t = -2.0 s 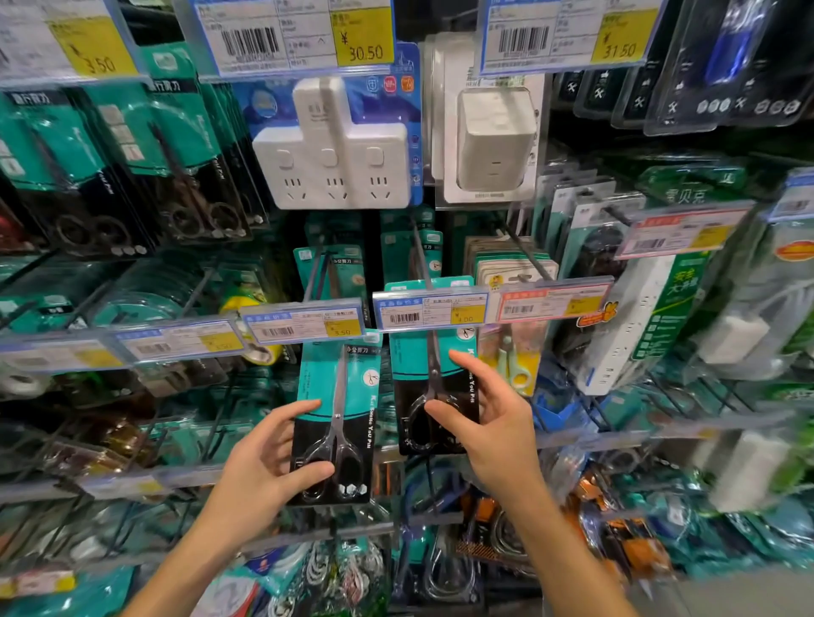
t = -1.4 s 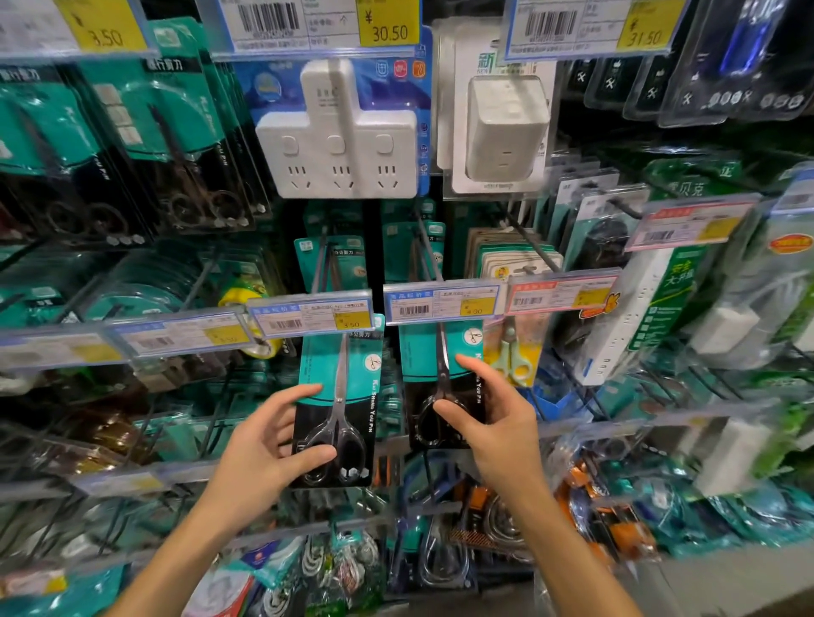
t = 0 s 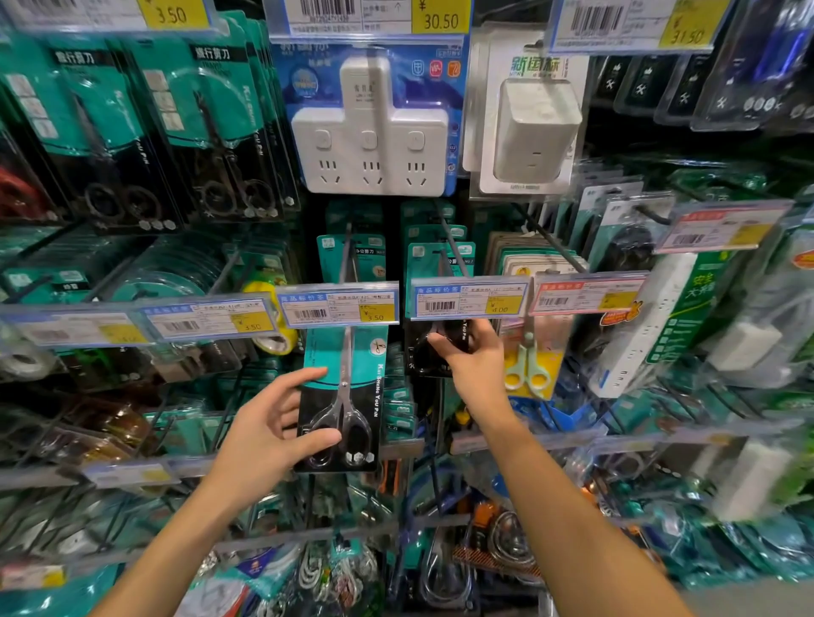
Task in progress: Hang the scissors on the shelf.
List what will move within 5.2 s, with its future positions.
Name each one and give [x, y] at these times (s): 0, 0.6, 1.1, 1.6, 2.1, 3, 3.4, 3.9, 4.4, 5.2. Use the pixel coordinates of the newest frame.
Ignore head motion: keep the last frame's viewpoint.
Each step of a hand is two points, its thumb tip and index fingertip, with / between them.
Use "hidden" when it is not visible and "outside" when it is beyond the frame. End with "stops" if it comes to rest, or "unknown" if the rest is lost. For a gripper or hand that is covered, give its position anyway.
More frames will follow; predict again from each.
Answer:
black-handled scissors in teal pack: [440, 312] [436, 298] [437, 285] stops
black-handled scissors in teal pack: [343, 388] [355, 382] [358, 387] [341, 396] [316, 366] [318, 351] [322, 344] [341, 336] [349, 304] [350, 299]
left hand: [338, 438]/[330, 372] [345, 438]/[334, 367] [350, 451]/[340, 385] [351, 465]/[336, 392] [341, 437]/[327, 366] [352, 436]/[344, 365] [347, 435]/[333, 365] [342, 410]/[339, 347] [349, 364]/[341, 346] [346, 360]/[336, 329]
right hand: [431, 334]/[445, 318] [434, 325]/[444, 312] [412, 380]/[412, 369] [369, 443]/[370, 403] [356, 422]/[361, 368] [360, 423]/[363, 373] [361, 421]/[358, 370] [367, 395]/[366, 358] [374, 359]/[380, 360] [366, 346]/[368, 325]

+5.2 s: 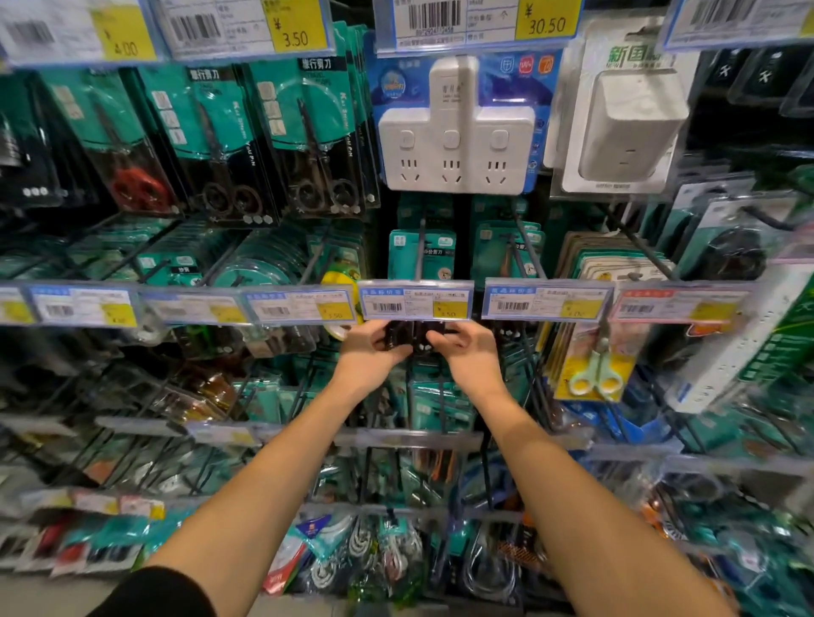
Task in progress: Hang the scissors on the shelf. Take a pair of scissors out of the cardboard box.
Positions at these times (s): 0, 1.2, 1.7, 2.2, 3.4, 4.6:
left hand: [410, 349]/[401, 319] outside unknown
right hand: [430, 337]/[433, 317] outside unknown

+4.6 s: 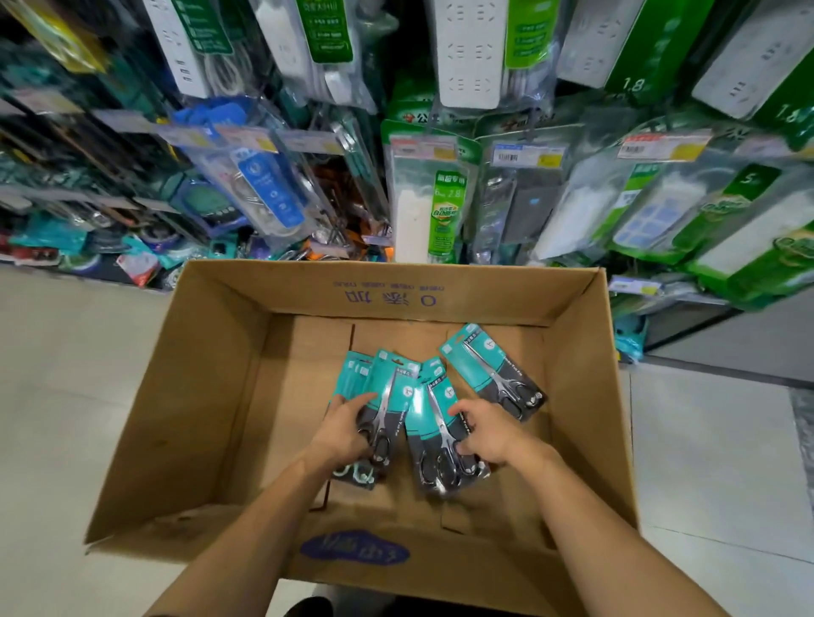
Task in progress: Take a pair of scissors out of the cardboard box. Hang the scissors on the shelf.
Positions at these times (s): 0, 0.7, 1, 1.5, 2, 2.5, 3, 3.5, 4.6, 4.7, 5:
black-handled scissors in teal pack: [387, 407] [286, 414] [63, 446] outside outside outside outside outside outside stops
black-handled scissors in teal pack: [445, 424] [372, 411] [169, 426] outside outside outside outside outside outside outside outside
left hand: [368, 453]/[369, 396] [281, 466]/[279, 401] [73, 512]/[45, 438] outside outside outside outside outside outside outside outside
right hand: [459, 448]/[448, 412] [390, 446]/[383, 406] [206, 467]/[184, 423] outside outside outside outside outside outside outside outside

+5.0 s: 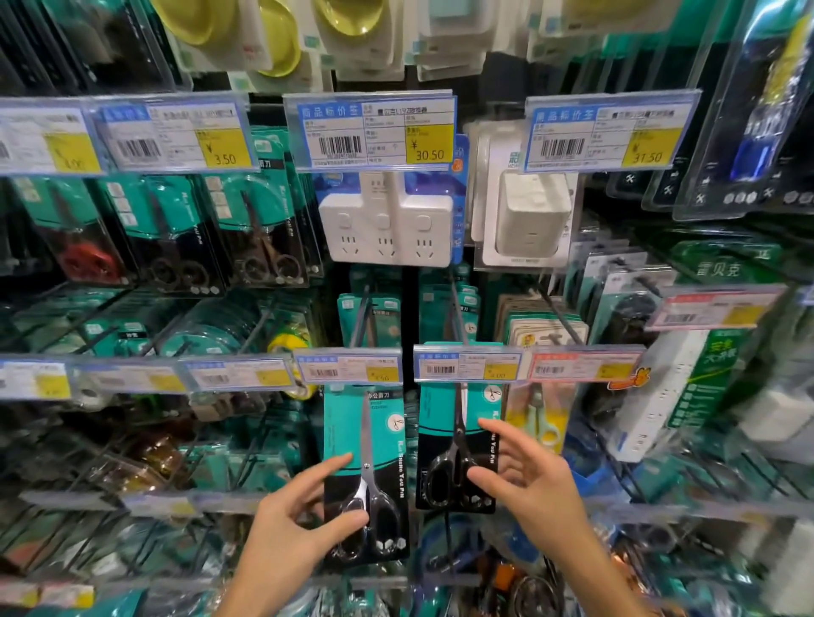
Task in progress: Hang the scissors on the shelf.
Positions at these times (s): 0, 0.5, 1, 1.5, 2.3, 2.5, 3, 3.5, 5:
black-handled scissors in teal pack: [365, 471] [369, 476] [366, 475] [380, 478] [373, 461] [371, 461] [365, 463] [376, 459] [354, 429]
black-handled scissors in teal pack: [459, 427] [458, 429] [460, 426] [454, 405] [449, 354] [447, 354] [451, 348] stops
left hand: [371, 523]/[360, 460] [374, 524]/[360, 461] [369, 523]/[356, 459] [383, 523]/[372, 461] [374, 505]/[364, 443] [372, 504]/[362, 444] [368, 511]/[358, 449] [372, 514]/[365, 453] [347, 483]/[342, 425]
right hand: [473, 474]/[479, 420] [472, 472]/[476, 419] [474, 470]/[480, 419] [465, 432]/[470, 395] [448, 389]/[455, 400] [449, 388]/[452, 399] [430, 434]/[431, 418] [394, 502]/[392, 461] [372, 470]/[373, 418]

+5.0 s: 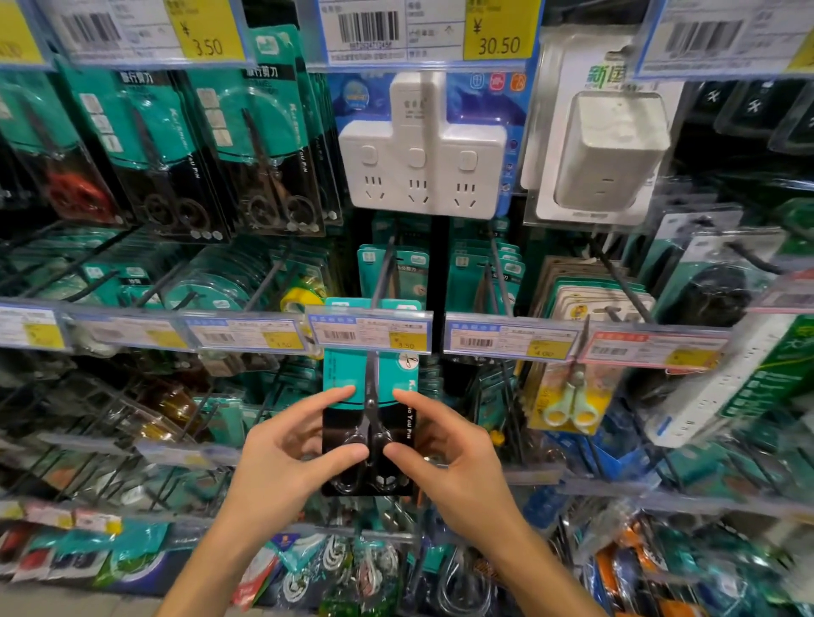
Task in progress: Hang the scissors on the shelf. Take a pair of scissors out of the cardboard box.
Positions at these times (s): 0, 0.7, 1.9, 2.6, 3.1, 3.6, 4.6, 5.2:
black-handled scissors in teal pack: [371, 398] [381, 376] [389, 334] [395, 332] stops
left hand: [362, 457]/[358, 395] [376, 420]/[366, 371] [376, 381]/[368, 364] [364, 446]/[363, 392] outside outside unknown
right hand: [390, 445]/[394, 390] [395, 416]/[400, 373] [410, 374]/[416, 353] [392, 441]/[421, 380] outside outside unknown

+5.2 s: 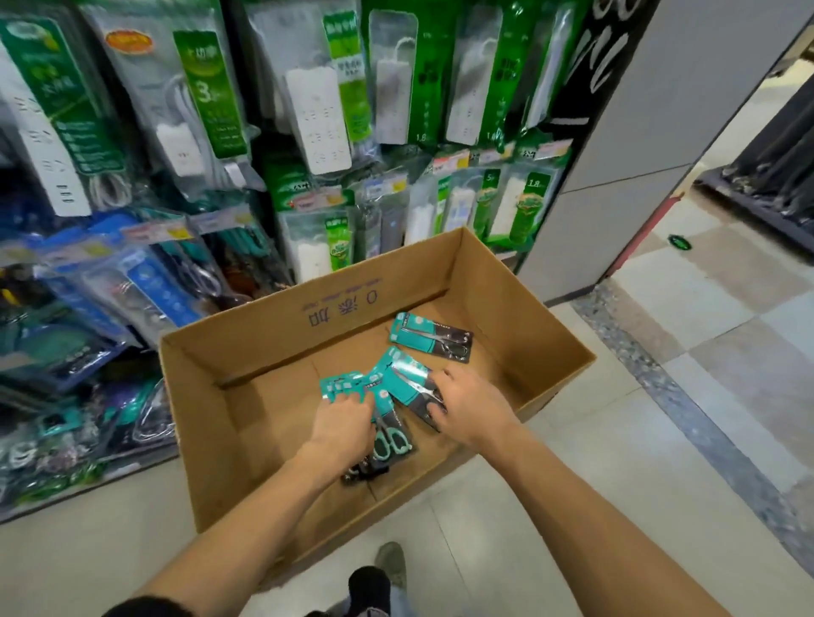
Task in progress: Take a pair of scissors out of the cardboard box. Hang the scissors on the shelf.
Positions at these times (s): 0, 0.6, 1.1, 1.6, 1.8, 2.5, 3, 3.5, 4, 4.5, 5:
mint-handled scissors in teal pack: [378, 419] [378, 419] [383, 431] [367, 424] [347, 408] outside hidden hidden outside outside outside
black-handled scissors in teal pack: [413, 385] [413, 385] [424, 381] [426, 364] [401, 355] [69, 553] outside outside outside outside outside
left hand: [372, 419]/[368, 388] [388, 429]/[363, 402] [383, 439]/[363, 413] [371, 439]/[347, 399] [360, 432]/[326, 385] outside unknown
right hand: [426, 399]/[429, 374] [434, 396]/[423, 384] [450, 399]/[435, 381] [447, 379]/[431, 362] [427, 375]/[413, 354] [146, 602]/[81, 563] outside outside outside outside outside

